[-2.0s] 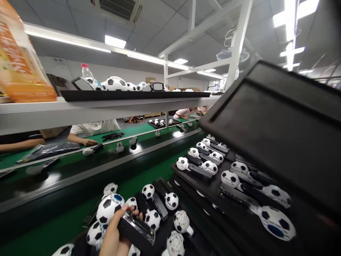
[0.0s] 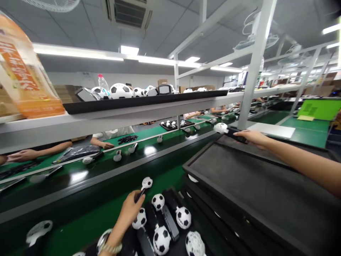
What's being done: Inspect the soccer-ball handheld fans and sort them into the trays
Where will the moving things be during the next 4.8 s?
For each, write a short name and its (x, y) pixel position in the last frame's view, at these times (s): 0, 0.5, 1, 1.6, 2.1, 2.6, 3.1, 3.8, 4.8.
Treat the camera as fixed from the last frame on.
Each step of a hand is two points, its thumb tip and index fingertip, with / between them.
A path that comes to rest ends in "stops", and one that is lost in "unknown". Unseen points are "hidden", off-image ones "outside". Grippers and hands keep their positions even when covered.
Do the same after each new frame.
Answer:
soccer-ball handheld fan: (230, 132) (240, 129) (239, 129) (239, 129) (239, 129) (239, 129) (239, 129) (239, 129) hidden
soccer-ball handheld fan: (143, 189) (171, 172) (171, 172) (171, 172) (171, 172) (171, 172) (178, 165) (167, 162) (150, 185)
soccer-ball handheld fan: hidden hidden outside (213, 221) (247, 125) (232, 129) (252, 132) (252, 132) hidden
soccer-ball handheld fan: hidden hidden hidden hidden hidden (169, 253) (209, 135) (238, 134) (238, 134)
soccer-ball handheld fan: (197, 247) (197, 247) (197, 247) (197, 247) (197, 247) (197, 247) (197, 247) (197, 247) outside
right hand: (233, 135)/(233, 137) (245, 130)/(250, 130) (203, 164)/(196, 155) (221, 238)/(200, 217) (234, 119)/(240, 114) (223, 132)/(223, 126) (218, 144)/(215, 139) (216, 151)/(212, 145) outside

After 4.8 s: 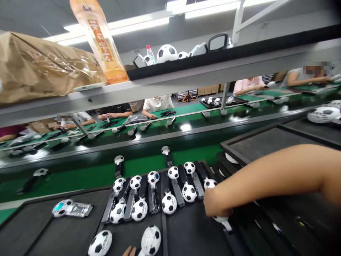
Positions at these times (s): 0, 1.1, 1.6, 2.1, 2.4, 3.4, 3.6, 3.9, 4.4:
soccer-ball handheld fan: (167, 155) (167, 155) (167, 155) (167, 155) (167, 155) (167, 155) (167, 155) (167, 155) (190, 146)
soccer-ball handheld fan: (224, 220) (326, 80) outside outside outside outside outside outside hidden
soccer-ball handheld fan: (148, 244) hidden hidden (204, 191) (276, 119) (318, 122) (307, 117) (316, 122) hidden
soccer-ball handheld fan: (119, 166) (119, 166) (119, 166) (119, 166) (119, 166) (151, 154) (155, 140) (162, 124) (136, 154)
right hand: (224, 217)/(212, 216) (318, 95)/(334, 67) outside (252, 174)/(232, 142) (288, 135)/(294, 124) (338, 135)/outside (294, 121)/(302, 116) unknown

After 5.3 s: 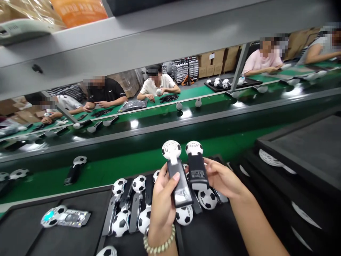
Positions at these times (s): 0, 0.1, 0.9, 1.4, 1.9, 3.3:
soccer-ball handheld fan: (197, 164) (197, 166) (195, 165) (206, 164) (207, 165) (226, 110)
soccer-ball handheld fan: (176, 173) (179, 174) (177, 170) (181, 169) (182, 170) (157, 191)
left hand: (178, 172)/(172, 161) (181, 173)/(173, 161) (171, 169)/(175, 164) (181, 183)/(173, 158) (186, 193)/(176, 157) (143, 174)/(159, 174)
right hand: (205, 171)/(194, 160) (206, 171)/(194, 157) (201, 154)/(193, 157) (208, 162)/(195, 150) (210, 160)/(195, 150) (202, 115)/(202, 107)

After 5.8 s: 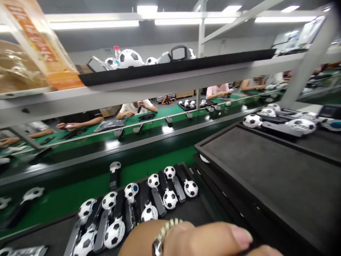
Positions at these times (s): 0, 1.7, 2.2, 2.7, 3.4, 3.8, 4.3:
soccer-ball handheld fan: (115, 174) (117, 168) (108, 175) (146, 174) (147, 178) (153, 178) (155, 177)
soccer-ball handheld fan: hidden hidden (134, 226) (170, 175) (172, 176) (176, 174) (172, 176)

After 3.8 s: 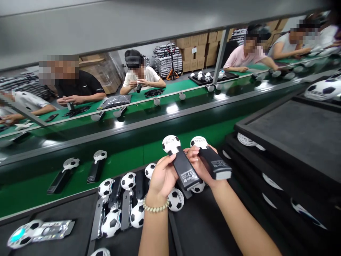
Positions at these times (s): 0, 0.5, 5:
soccer-ball handheld fan: (210, 157) (203, 159) hidden
soccer-ball handheld fan: (63, 175) (63, 175) (156, 125)
soccer-ball handheld fan: (97, 166) (97, 166) (190, 92)
left hand: (176, 154)/(182, 149) (176, 150)/(186, 150) (159, 131)/(159, 135)
right hand: (207, 145)/(200, 148) (200, 152)/(197, 151) (185, 88)/(188, 99)

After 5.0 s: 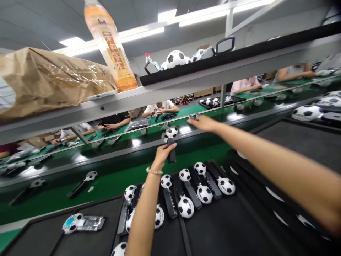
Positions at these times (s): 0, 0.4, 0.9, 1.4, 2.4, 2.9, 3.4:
soccer-ball handheld fan: (172, 142) (187, 161) (185, 164) (185, 162) (168, 166) (176, 163) (187, 168)
soccer-ball handheld fan: (194, 119) (197, 168) (203, 162) (201, 161) hidden outside hidden
left hand: (174, 145)/(174, 149) (192, 161)/(192, 158) (184, 161)/(187, 160) (182, 158)/(188, 157) (169, 159)/(173, 152) (182, 159)/(180, 150) (197, 164)/(193, 157)
right hand: (190, 117)/(194, 123) (193, 155)/(190, 160) (205, 157)/(196, 157) (203, 157)/(196, 156) unknown

